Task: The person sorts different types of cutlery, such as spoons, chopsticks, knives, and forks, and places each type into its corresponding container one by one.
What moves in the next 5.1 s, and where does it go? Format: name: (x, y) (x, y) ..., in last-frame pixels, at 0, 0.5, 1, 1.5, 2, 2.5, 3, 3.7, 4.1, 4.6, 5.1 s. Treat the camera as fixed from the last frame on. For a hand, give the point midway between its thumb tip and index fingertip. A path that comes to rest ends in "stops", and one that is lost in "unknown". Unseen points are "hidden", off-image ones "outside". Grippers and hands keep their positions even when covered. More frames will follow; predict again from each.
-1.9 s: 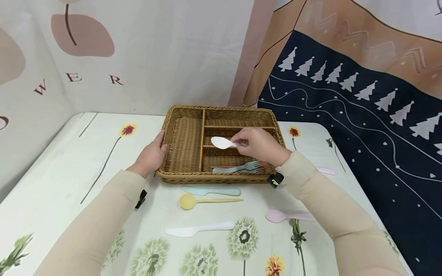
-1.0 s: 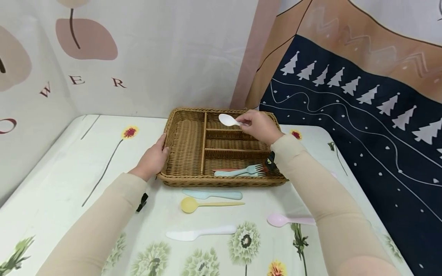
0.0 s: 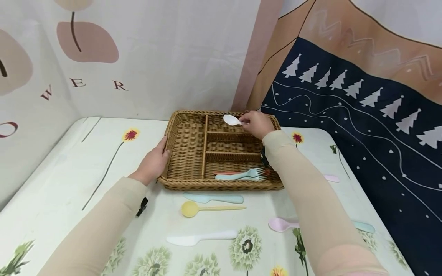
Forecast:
white plastic spoon: (238, 121) (236, 124) (236, 127) (234, 133) hidden hidden hidden hidden hidden hidden hidden
right hand: (235, 124) (234, 126) (234, 128) (234, 128) (233, 126) (229, 121) (227, 124) (228, 142) (229, 154) (227, 171) (222, 190)

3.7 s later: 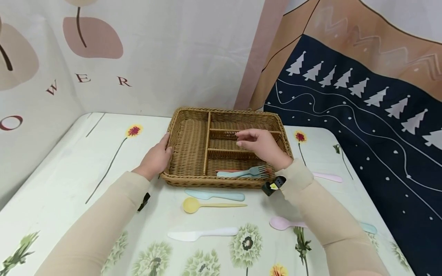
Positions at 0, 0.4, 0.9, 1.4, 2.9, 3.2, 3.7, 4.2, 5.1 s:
yellow plastic spoon: (209, 205) (209, 205) (209, 205) (209, 205) (209, 205) (209, 205) (208, 205) (208, 206) (214, 172)
right hand: (230, 140) (231, 151) (228, 169) (223, 187) (216, 206) (216, 207) (215, 206) (217, 208) (224, 176)

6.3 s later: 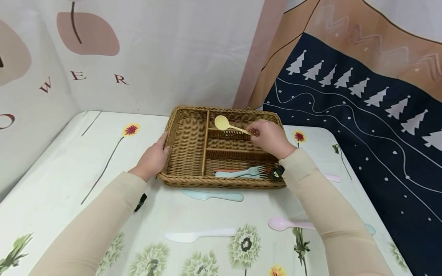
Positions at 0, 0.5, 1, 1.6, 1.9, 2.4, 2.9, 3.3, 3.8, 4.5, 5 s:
yellow plastic spoon: (234, 128) (235, 119) (235, 117) (233, 120) (231, 121) (229, 125) stops
right hand: (244, 134) (243, 126) (242, 122) (240, 124) (237, 125) (236, 126) (237, 126) (238, 121) (242, 119) (253, 130) (264, 139)

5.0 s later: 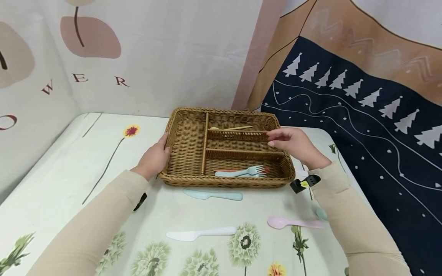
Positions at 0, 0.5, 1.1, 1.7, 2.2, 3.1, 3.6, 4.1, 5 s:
pink plastic spoon: (291, 222) (291, 222) (291, 222) (291, 222) (291, 222) (291, 221) (289, 218) (287, 204) (274, 172)
right hand: (263, 139) (278, 157) (291, 177) (290, 199) (293, 213) (292, 224) (290, 222) (286, 207) (277, 173)

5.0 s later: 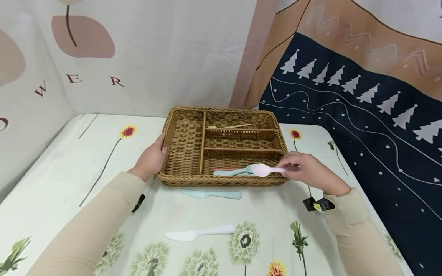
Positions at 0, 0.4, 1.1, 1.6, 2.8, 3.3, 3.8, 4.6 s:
pink plastic spoon: (272, 170) (263, 157) (251, 139) (241, 129) (235, 122) (231, 122) (230, 125) (229, 128)
right hand: (275, 171) (265, 158) (253, 141) (245, 130) (238, 124) (233, 123) stops

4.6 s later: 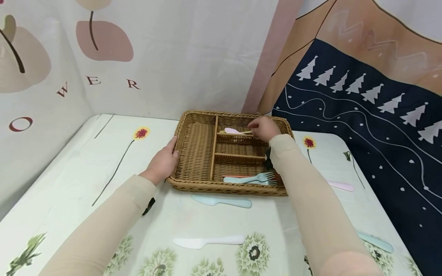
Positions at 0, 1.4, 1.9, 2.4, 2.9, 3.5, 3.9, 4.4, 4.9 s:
right hand: (244, 129) (280, 132) (296, 146) (311, 162) (327, 182) (348, 204) (357, 213) (362, 221) (360, 232)

